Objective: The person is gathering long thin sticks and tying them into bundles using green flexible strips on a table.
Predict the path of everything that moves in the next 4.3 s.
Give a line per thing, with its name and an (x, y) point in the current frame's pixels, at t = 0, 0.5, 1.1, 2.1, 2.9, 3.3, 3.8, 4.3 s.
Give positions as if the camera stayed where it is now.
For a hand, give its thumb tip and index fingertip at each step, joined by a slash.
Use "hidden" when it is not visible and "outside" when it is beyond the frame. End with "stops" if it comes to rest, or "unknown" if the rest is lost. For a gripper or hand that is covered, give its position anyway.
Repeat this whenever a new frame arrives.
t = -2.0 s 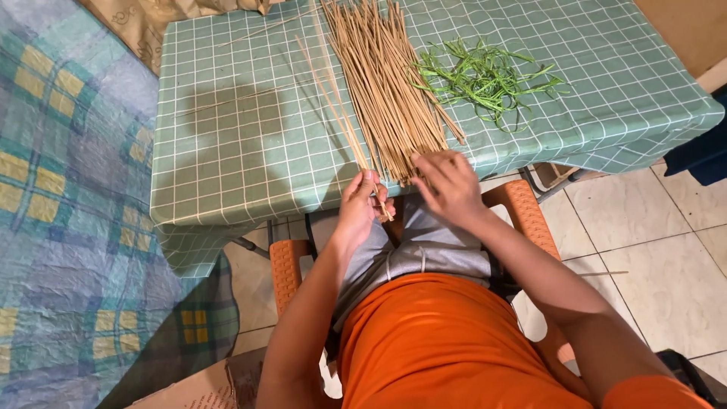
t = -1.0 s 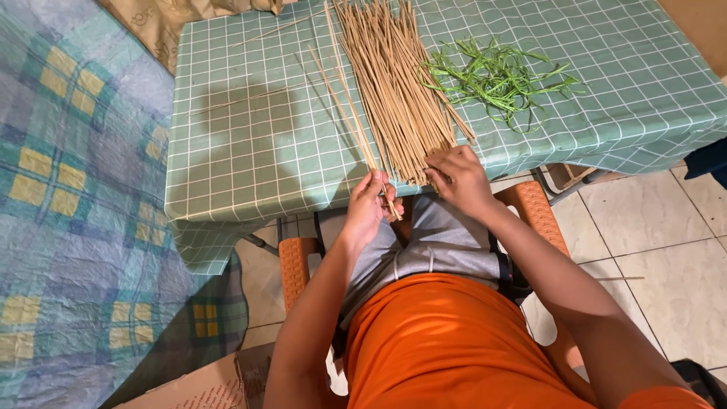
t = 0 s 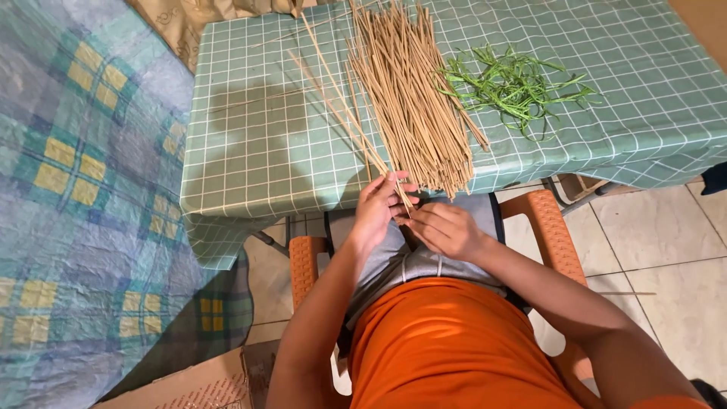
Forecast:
small bunch of thin tan sticks: (354, 127) (363, 133) (380, 121) (374, 125) (384, 127) (391, 123) (403, 105) (424, 81)
single thin tan stick: (356, 111) (359, 127) stops
left hand: (390, 172)/(404, 175) (382, 169)/(395, 182) (384, 174)/(394, 190) (389, 175)/(406, 176) (399, 177)/(410, 179) (402, 179)/(411, 178) (413, 145)/(425, 154) (434, 146)/(444, 153)
right hand: (410, 226)/(409, 226) (408, 227)/(411, 217) (451, 155)/(454, 149) (408, 228)/(415, 232) (404, 227)/(411, 225) (410, 221)/(419, 225) (372, 291)/(377, 287) (292, 367)/(329, 334)

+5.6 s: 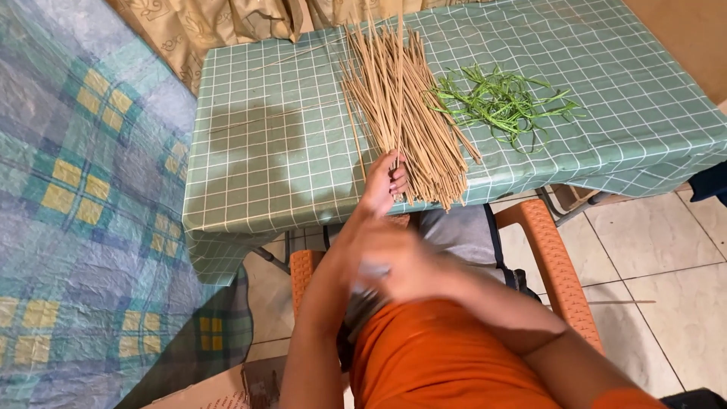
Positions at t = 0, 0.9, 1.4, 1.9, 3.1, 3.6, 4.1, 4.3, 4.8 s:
small bunch of thin tan sticks: (389, 111) (378, 111) (388, 118) (382, 114) (383, 100) (383, 100) (367, 104) (367, 109) (377, 113)
left hand: (394, 152)/(402, 158) (393, 150)/(400, 158) (402, 153)/(411, 161) (396, 154)/(405, 157) (395, 146)/(411, 152) (396, 147)/(410, 160) (373, 150)/(389, 168) (373, 151)/(389, 169) (386, 150)/(403, 164)
right hand: (348, 279)/(351, 281) (453, 151)/(450, 153) (451, 167)/(455, 174) (453, 166)/(450, 170) (426, 214)/(426, 215) (418, 218)/(412, 215) (441, 207)/(440, 172) (440, 196)/(442, 188) (462, 192)/(460, 200)

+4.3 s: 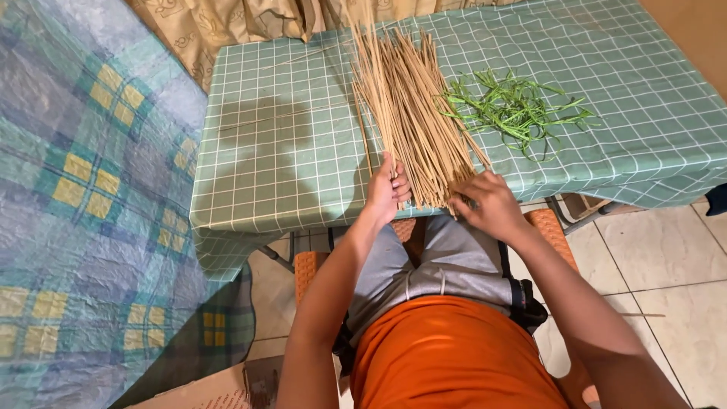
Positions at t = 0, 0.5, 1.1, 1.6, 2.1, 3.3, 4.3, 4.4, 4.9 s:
small bunch of thin tan sticks: (378, 110) (389, 115) (405, 120) (389, 116) (402, 121) (397, 120) (386, 119) stops
left hand: (383, 153)/(398, 172) (396, 153)/(413, 167) (406, 160)/(424, 177) (391, 155)/(402, 176) (397, 157)/(405, 179) (415, 161)/(421, 168) (384, 152)/(400, 175) stops
right hand: (449, 201)/(451, 192) (472, 197)/(469, 206) (427, 218)/(426, 217) (438, 208)/(436, 185) (425, 179)/(430, 166) (426, 216)/(426, 215) (437, 195)/(436, 185) (442, 191)/(441, 188) (449, 181)/(446, 176)

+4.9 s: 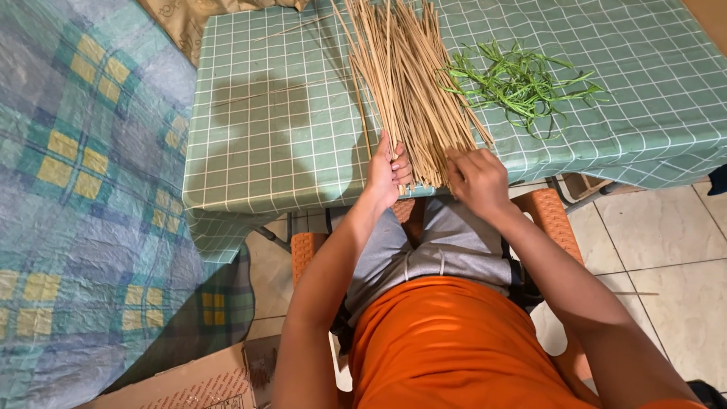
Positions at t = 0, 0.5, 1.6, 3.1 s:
small bunch of thin tan sticks: (384, 97) (381, 96) (402, 100) (414, 106)
left hand: (382, 131)/(398, 154) (380, 132)/(399, 151) (413, 138)/(428, 137) (408, 141)/(422, 165)
right hand: (449, 161)/(446, 156) (468, 167)/(465, 169) (431, 202)/(428, 200) (431, 204)/(432, 193)

